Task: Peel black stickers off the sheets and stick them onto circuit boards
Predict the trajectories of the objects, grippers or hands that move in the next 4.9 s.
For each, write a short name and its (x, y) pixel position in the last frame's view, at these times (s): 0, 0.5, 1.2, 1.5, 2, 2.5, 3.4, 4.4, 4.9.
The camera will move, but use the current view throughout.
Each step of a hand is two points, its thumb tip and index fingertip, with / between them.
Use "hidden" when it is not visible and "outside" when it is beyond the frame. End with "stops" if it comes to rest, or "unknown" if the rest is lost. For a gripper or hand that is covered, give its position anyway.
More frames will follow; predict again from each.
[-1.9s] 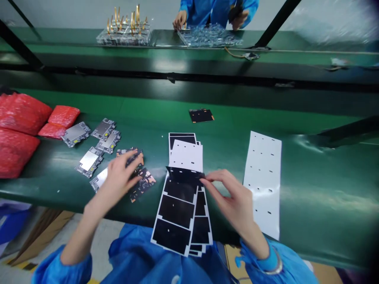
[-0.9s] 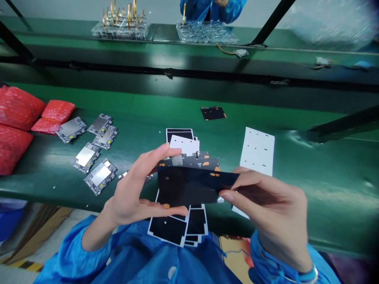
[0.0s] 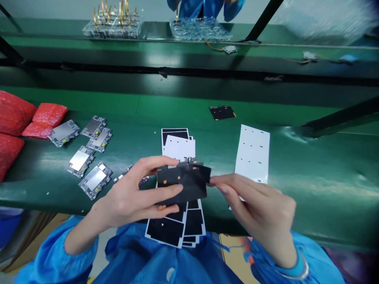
circuit board: (181, 180) (263, 121) stops
circuit board: (122, 175) (122, 175) (122, 175) (122, 175) (122, 175) (122, 175) (155, 189) (166, 187) (171, 184)
black sticker: (182, 183) (263, 121) stops
black sticker: (174, 178) (174, 178) (176, 177) (184, 176) (175, 176) (160, 185) (188, 185) (171, 209) (177, 203)
black sticker: (169, 206) (169, 206) (177, 202) (179, 200) (176, 202) (175, 195) stops
black sticker: (165, 230) (165, 230) (169, 219) stops
white sticker backing sheet: (174, 202) (172, 180) (173, 182) (181, 182) (173, 181) (177, 155) stops
left hand: (171, 204)/(179, 192) (162, 151)/(159, 141) (174, 191)/(174, 194) (172, 189)/(172, 189) (173, 191)/(173, 193) (170, 196)/(165, 177) (147, 207)/(126, 172) (161, 224)/(132, 174) (160, 218)/(143, 181)
right hand: (217, 181)/(212, 186) (172, 185)/(177, 156) (180, 188)/(174, 190) (191, 180)/(187, 184) (184, 185)/(179, 188) (185, 183)/(180, 178) (192, 187)/(197, 190) (201, 199)/(211, 202) (200, 197)/(211, 203)

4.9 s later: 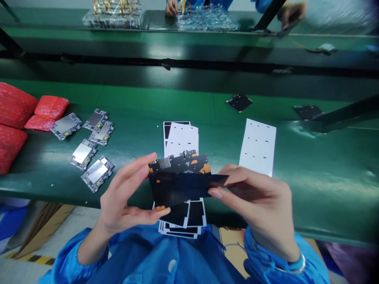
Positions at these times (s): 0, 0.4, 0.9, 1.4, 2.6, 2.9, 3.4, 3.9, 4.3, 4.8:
circuit board: (179, 169) (191, 170) (198, 102) stops
circuit board: (98, 173) (98, 173) (98, 173) (98, 173) (98, 173) (98, 173) (129, 169) (141, 174) (167, 173) (173, 181)
black sticker: (187, 188) (193, 172) (198, 102) stops
black sticker: (178, 187) (178, 187) (178, 187) (179, 174) (169, 186) (163, 182) (178, 169) (187, 178) (165, 202) (181, 211)
black sticker: (175, 215) (175, 215) (175, 215) (177, 198) stops
white sticker backing sheet: (181, 145) (181, 145) (177, 171) (178, 163) (179, 160) stops
left hand: (163, 208)/(148, 170) (175, 173)/(183, 166) (161, 164)/(157, 158) (169, 190)/(167, 191) (172, 199)/(171, 188) (133, 187)/(134, 174) (119, 174)/(120, 164) (140, 186)/(128, 156) (178, 216)/(134, 151) (177, 220)/(138, 159)
right hand: (205, 188)/(217, 193) (207, 169)/(213, 172) (172, 193)/(176, 160) (179, 180)/(174, 165) (190, 179)/(191, 175) (186, 180)/(185, 185) (206, 172)/(206, 176) (205, 174)/(209, 178) (200, 190)/(210, 196) (210, 195)/(223, 203)

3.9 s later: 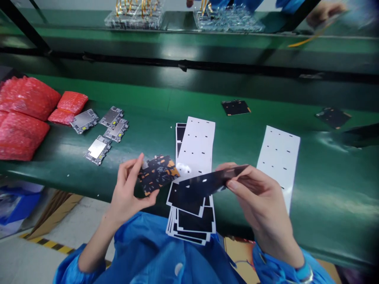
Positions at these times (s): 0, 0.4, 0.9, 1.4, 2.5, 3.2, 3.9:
circuit board: (158, 174) (197, 171) (199, 174) (197, 169) (284, 92) stops
black sticker: (210, 182) (193, 194) (204, 197) (201, 191) (284, 92) stops
black sticker: (185, 200) (185, 200) (185, 200) (185, 200) (185, 200) (196, 198) (215, 196)
left hand: (153, 184)/(145, 154) (196, 220)/(164, 150) (193, 224)/(168, 159) (195, 216)/(200, 185) (171, 204)/(170, 198) (185, 201)/(184, 205) (189, 202)/(181, 210)
right hand: (226, 180)/(228, 184) (220, 196)/(233, 203) (232, 202)/(248, 212) (233, 201)/(247, 213) (192, 182)/(185, 170) (193, 204)/(185, 200) (221, 193)/(217, 199)

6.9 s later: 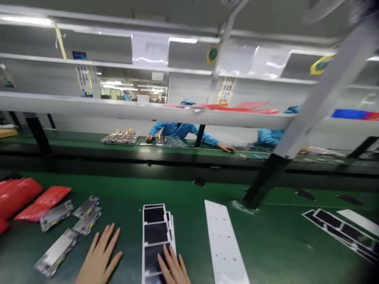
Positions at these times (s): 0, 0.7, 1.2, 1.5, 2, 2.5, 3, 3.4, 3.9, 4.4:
circuit board: (88, 221) (88, 221) (88, 221) (88, 221) (88, 221) (88, 221) (88, 221) (91, 218) (127, 234) (122, 227)
black sticker: (154, 215) (154, 215) (166, 212) (168, 214) (165, 215) (173, 217) (151, 233) (152, 233) (162, 233) (177, 233)
black sticker: (156, 233) (156, 233) (165, 234) (168, 239) (167, 240) (168, 248) (159, 243) (152, 239) stops
black sticker: (155, 258) (155, 258) (161, 264) (168, 266) (164, 262) (164, 271) (152, 263) stops
white sticker backing sheet: (156, 245) (153, 260) (165, 251) (170, 249) (164, 259) (163, 279) outside stops
left hand: (121, 248)/(122, 224) (155, 230)/(146, 210) (157, 226)/(155, 233) (162, 235)/(162, 240) (163, 236)/(163, 240) (156, 237)/(151, 229) (147, 252)/(152, 243) (110, 231)/(109, 215) (122, 249)/(121, 240) (117, 241)/(117, 220)
right hand: (158, 283)/(158, 249) outside/(156, 263) (175, 268)/(167, 241) (168, 226)/(163, 226) (170, 230)/(165, 229) (181, 217)/(179, 220) (166, 230)/(169, 216) (169, 238)/(166, 242) (184, 240)/(177, 242) (190, 237)/(192, 239)

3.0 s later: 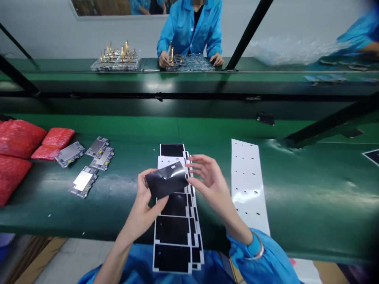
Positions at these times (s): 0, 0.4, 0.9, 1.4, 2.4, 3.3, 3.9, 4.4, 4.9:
circuit board: (103, 159) (103, 160) (141, 171) (136, 166) (172, 188) (177, 191) (178, 122) stops
black sticker: (168, 180) (169, 181) (181, 180) (201, 180) (177, 210) (178, 196) (178, 122) stops
black sticker: (178, 187) (169, 184) (169, 184) (169, 184) (169, 184) (169, 184) (169, 184) (171, 182) (179, 183)
black sticker: (174, 204) (174, 204) (174, 204) (174, 204) (174, 204) (174, 204) (174, 204) (173, 207) (179, 212)
left hand: (164, 193)/(168, 185) (124, 171)/(119, 159) (138, 184)/(137, 177) (133, 177)/(129, 162) (168, 229)/(147, 178) (163, 211)/(172, 199) (160, 187)/(152, 187) (168, 199)/(168, 202) (168, 201)/(166, 197)
right hand: (187, 177)/(190, 162) (189, 183)/(187, 188) (209, 186)/(201, 189) (217, 183)/(220, 185) (203, 207)/(211, 214) (221, 193)/(211, 190) (173, 201)/(172, 174) (174, 198)/(169, 192) (192, 191)/(186, 195)

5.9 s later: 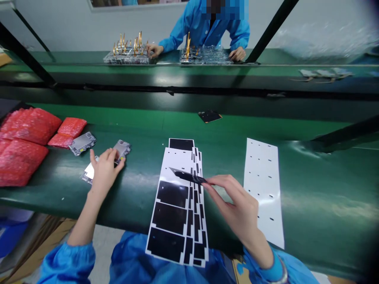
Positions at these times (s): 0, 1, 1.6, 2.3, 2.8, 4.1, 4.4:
circuit board: (120, 151) (179, 179) (182, 182) (189, 177) (199, 180) (198, 125) (198, 125)
black sticker: (188, 177) (178, 199) (187, 200) (191, 195) (197, 184) (198, 125) (198, 125)
black sticker: (173, 194) hidden hidden hidden hidden (180, 187) (205, 178)
white sticker backing sheet: (172, 201) (172, 201) (172, 201) (172, 201) (172, 201) (177, 196) (179, 189)
left hand: (124, 158)/(121, 154) (177, 211)/(162, 165) (177, 220)/(158, 168) (177, 214)/(184, 188) (178, 193)/(187, 187) (177, 206)/(181, 210) (166, 198)/(159, 188)
right hand: (207, 183)/(205, 186) (202, 192)/(210, 195) (212, 200)/(224, 208) (214, 200)/(225, 209) (241, 180)/(229, 185) (183, 197)/(177, 201) (218, 176)/(214, 178)

